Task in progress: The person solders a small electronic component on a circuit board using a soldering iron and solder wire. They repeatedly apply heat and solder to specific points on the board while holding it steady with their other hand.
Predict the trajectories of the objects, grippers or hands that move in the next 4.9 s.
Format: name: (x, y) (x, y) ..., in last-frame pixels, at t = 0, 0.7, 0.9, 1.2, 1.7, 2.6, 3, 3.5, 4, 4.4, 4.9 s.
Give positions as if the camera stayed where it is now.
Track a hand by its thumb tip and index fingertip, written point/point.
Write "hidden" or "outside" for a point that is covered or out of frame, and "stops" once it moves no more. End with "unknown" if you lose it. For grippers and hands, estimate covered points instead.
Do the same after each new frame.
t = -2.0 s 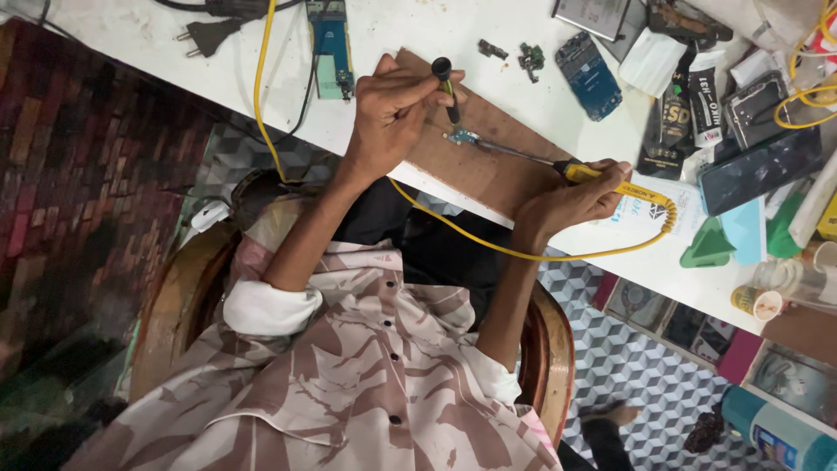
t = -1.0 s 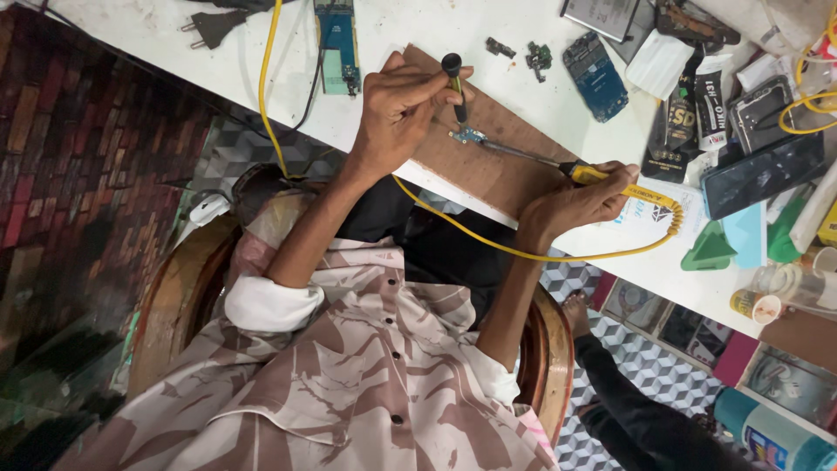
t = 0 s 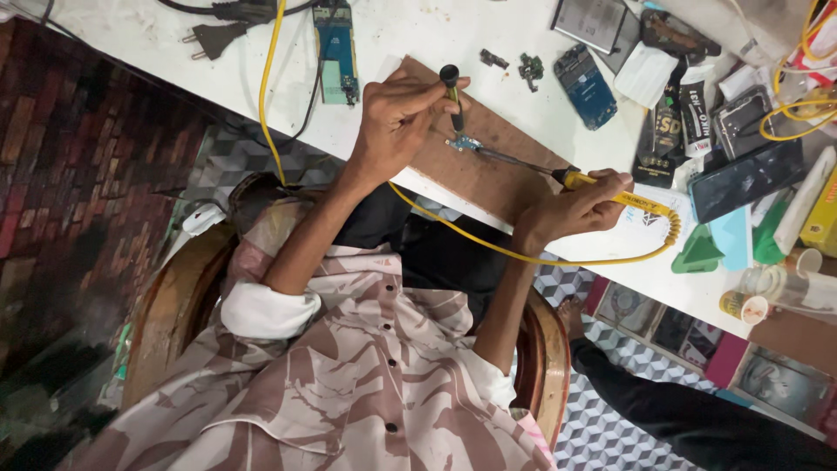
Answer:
yellow soldering iron: (573, 179) (553, 164) (544, 160) (523, 163) (542, 155) (533, 142) (545, 142) (539, 145) (546, 145) stops
black and green precision screwdriver: (454, 98) (455, 97) (456, 98) (452, 93) (448, 93) (445, 100) (406, 68) (389, 23) (482, 70) (479, 83) (471, 83)
left hand: (443, 96)/(460, 86) (440, 95)/(459, 79) (441, 96)/(459, 79) (439, 90)/(457, 75) (435, 87)/(456, 70) (442, 100)/(441, 99) (406, 60)/(412, 54) (394, 36)/outside (489, 68)/(487, 69) (483, 93)/(479, 78) (475, 88)/(471, 68)
right hand: (630, 181)/(588, 189) (603, 150)/(572, 164) (576, 134)/(559, 153) (513, 156)/(523, 162) (573, 136)/(567, 145) (536, 120)/(537, 136) (546, 118)/(552, 139) (537, 127)/(542, 132) (547, 119)/(548, 143) (550, 120)/(550, 147) (548, 123)/(545, 156)

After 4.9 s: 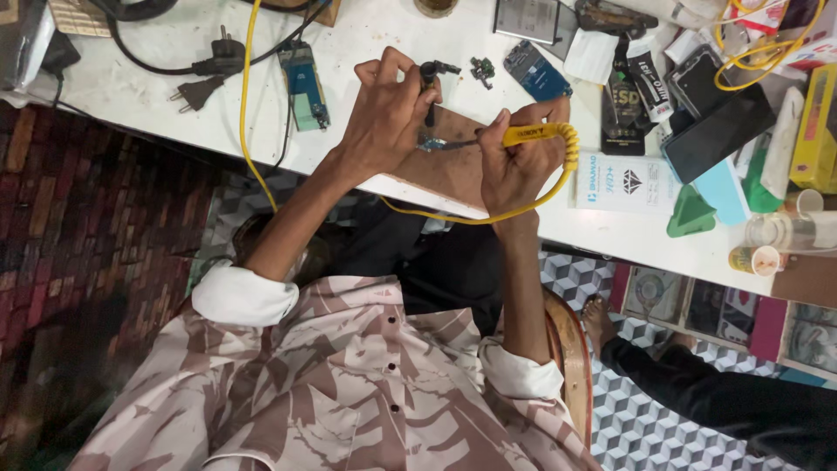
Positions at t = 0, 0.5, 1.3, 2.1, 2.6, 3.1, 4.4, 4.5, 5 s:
yellow soldering iron: (504, 136) (496, 133) (486, 146) (503, 22) (483, 34) (486, 37) (479, 58) (476, 59) (505, 45)
black and green precision screwdriver: (429, 96) (430, 98) (426, 99) (419, 91) (410, 94) (394, 95) (396, 98) (396, 103) (404, 95)
left hand: (433, 99)/(427, 83) (440, 107)/(431, 92) (437, 108)/(423, 94) (427, 104)/(411, 90) (418, 106)/(404, 94) (401, 103)/(390, 90) (409, 108)/(403, 93) (407, 113)/(401, 99) (407, 102)/(406, 89)
right hand: (496, 114)/(501, 144) (481, 114)/(493, 126) (464, 140)/(488, 139) (502, 39)/(506, 25) (475, 46)/(492, 38) (480, 43)/(494, 28) (473, 117)/(486, 100) (474, 85)/(490, 72) (497, 55)/(514, 38)

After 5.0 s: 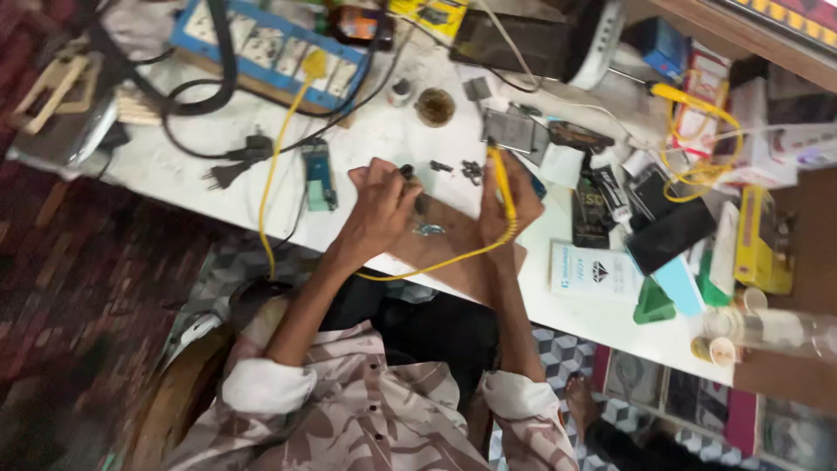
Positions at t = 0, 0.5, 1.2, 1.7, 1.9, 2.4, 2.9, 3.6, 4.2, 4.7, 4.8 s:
yellow soldering iron: (496, 157) (497, 157) (475, 151) (468, 152) (466, 155) (465, 155) (467, 151) (471, 152) (489, 152) (536, 218) (527, 240)
black and green precision screwdriver: (413, 188) (410, 188) (411, 186) (411, 186) (412, 186) (413, 187) (413, 184) (413, 179) (403, 175) (402, 169) (412, 176)
left hand: (415, 194)/(415, 184) (419, 192)/(408, 184) (418, 192)/(408, 182) (417, 192)/(409, 184) (419, 190)/(409, 182) (420, 191)/(411, 185) (417, 190)/(410, 183) (411, 193)/(410, 189) (401, 174)/(407, 173) (397, 165)/(402, 162) (409, 171)/(418, 168)
right hand: (489, 164)/(502, 152) (488, 161)/(503, 147) (471, 154)/(480, 143) (459, 154)/(472, 142) (457, 154)/(470, 142) (458, 153)/(469, 140) (461, 149)/(473, 136) (458, 157)/(470, 146) (479, 159)/(494, 142) (527, 235)/(546, 220) (518, 257)/(539, 240)

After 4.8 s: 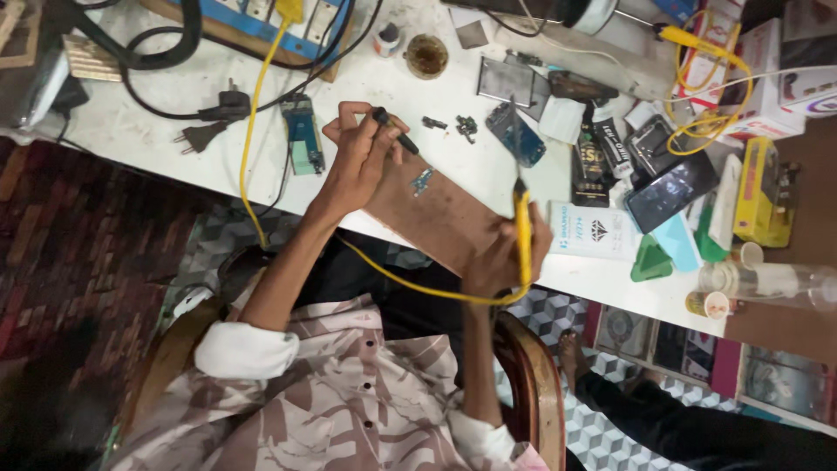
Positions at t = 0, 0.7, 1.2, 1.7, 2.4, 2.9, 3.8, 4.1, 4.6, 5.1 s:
yellow soldering iron: (522, 201) (534, 191) (532, 193) (528, 201) (530, 215) (535, 215) (543, 226) stops
black and green precision screwdriver: (396, 132) (400, 129) (398, 140) (389, 147) (390, 139) (377, 140) (409, 174) (372, 171) (394, 168) (379, 184)
small blue circuit board: (421, 181) (424, 166) (421, 172) (423, 188) (418, 181) (418, 181) (430, 197) (429, 193) (421, 191) (411, 189)
left hand: (392, 126)/(403, 123) (385, 131)/(394, 106) (390, 136)/(400, 138) (382, 134)/(396, 148) (378, 138)/(381, 141) (369, 133)/(373, 135) (401, 169)/(405, 155) (362, 168)/(371, 164) (382, 168)/(392, 165) (372, 183)/(380, 184)
right hand: (512, 219)/(535, 201) (532, 209)/(546, 195) (534, 209)/(545, 195) (548, 221)/(537, 201) (564, 226)/(531, 216) (574, 225)/(544, 214) (579, 233)/(548, 227) stops

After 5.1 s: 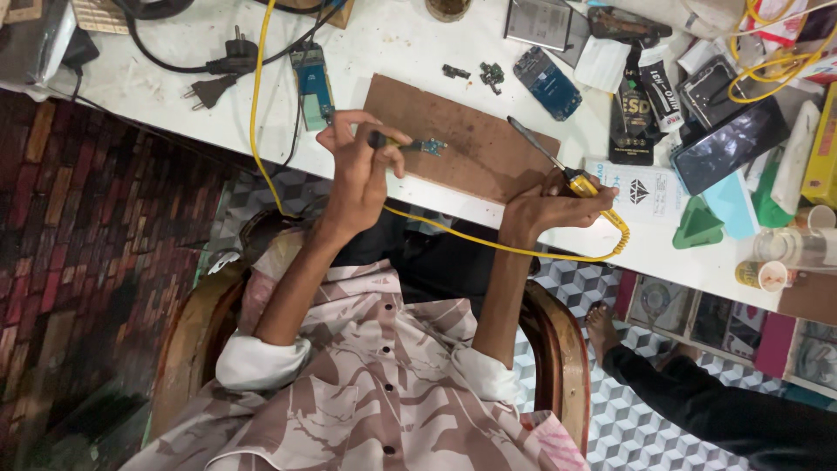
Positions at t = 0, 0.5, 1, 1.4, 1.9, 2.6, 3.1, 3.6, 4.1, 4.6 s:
yellow soldering iron: (581, 186) (576, 179) (576, 179) (573, 181) (565, 179) (555, 180) (562, 179) stops
black and green precision screwdriver: (395, 143) (393, 131) (379, 111) (395, 107) (377, 109) (389, 105) (397, 102) (392, 106) (394, 111) (396, 111)
left hand: (386, 141)/(396, 143) (387, 129)/(403, 132) (372, 106)/(383, 109) (390, 102)/(401, 103) (372, 103)/(383, 109) (388, 98)/(399, 104) (394, 97)/(405, 95) (385, 101)/(397, 109) (388, 108)/(403, 115) (393, 103)/(404, 114)
right hand: (620, 193)/(587, 188) (618, 188)/(583, 186) (616, 188)/(585, 181) (615, 188)/(581, 184) (609, 186)/(573, 181) (598, 185)/(563, 182) (604, 184)/(570, 178) (611, 190)/(581, 187) stops

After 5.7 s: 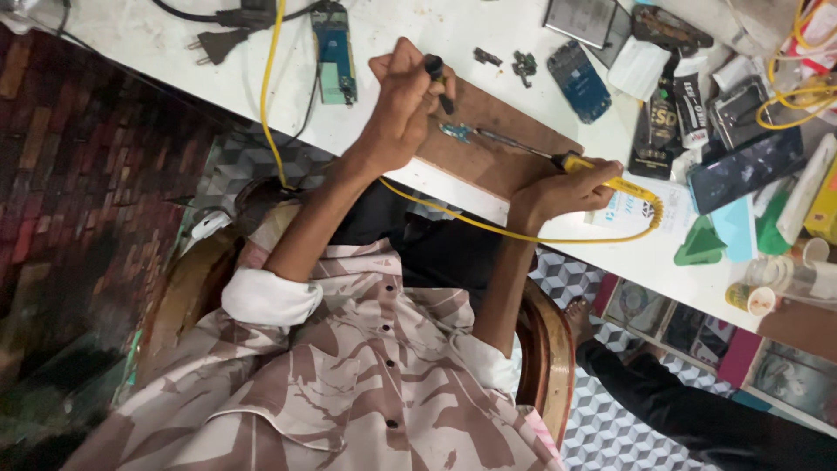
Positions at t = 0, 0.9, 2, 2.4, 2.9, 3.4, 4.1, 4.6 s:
yellow soldering iron: (574, 165) (565, 155) (563, 156) (561, 155) (544, 129) (530, 136) (517, 115) (538, 97)
black and green precision screwdriver: (441, 86) (442, 90) (436, 87) (435, 89) (438, 89) (437, 89) (425, 72) (400, 109)
left hand: (430, 82)/(432, 98) (439, 82)/(437, 95) (431, 78)/(434, 95) (434, 81)/(433, 95) (433, 85)/(435, 96) (434, 85)/(431, 100) (413, 66)/(432, 72) (397, 124)/(422, 116)
right hand: (621, 167)/(586, 164) (614, 151)/(573, 152) (611, 154)/(569, 160) (613, 152)/(571, 160) (587, 102)/(563, 133) (524, 108)/(531, 138) (509, 96)/(523, 107) (524, 82)/(535, 102)

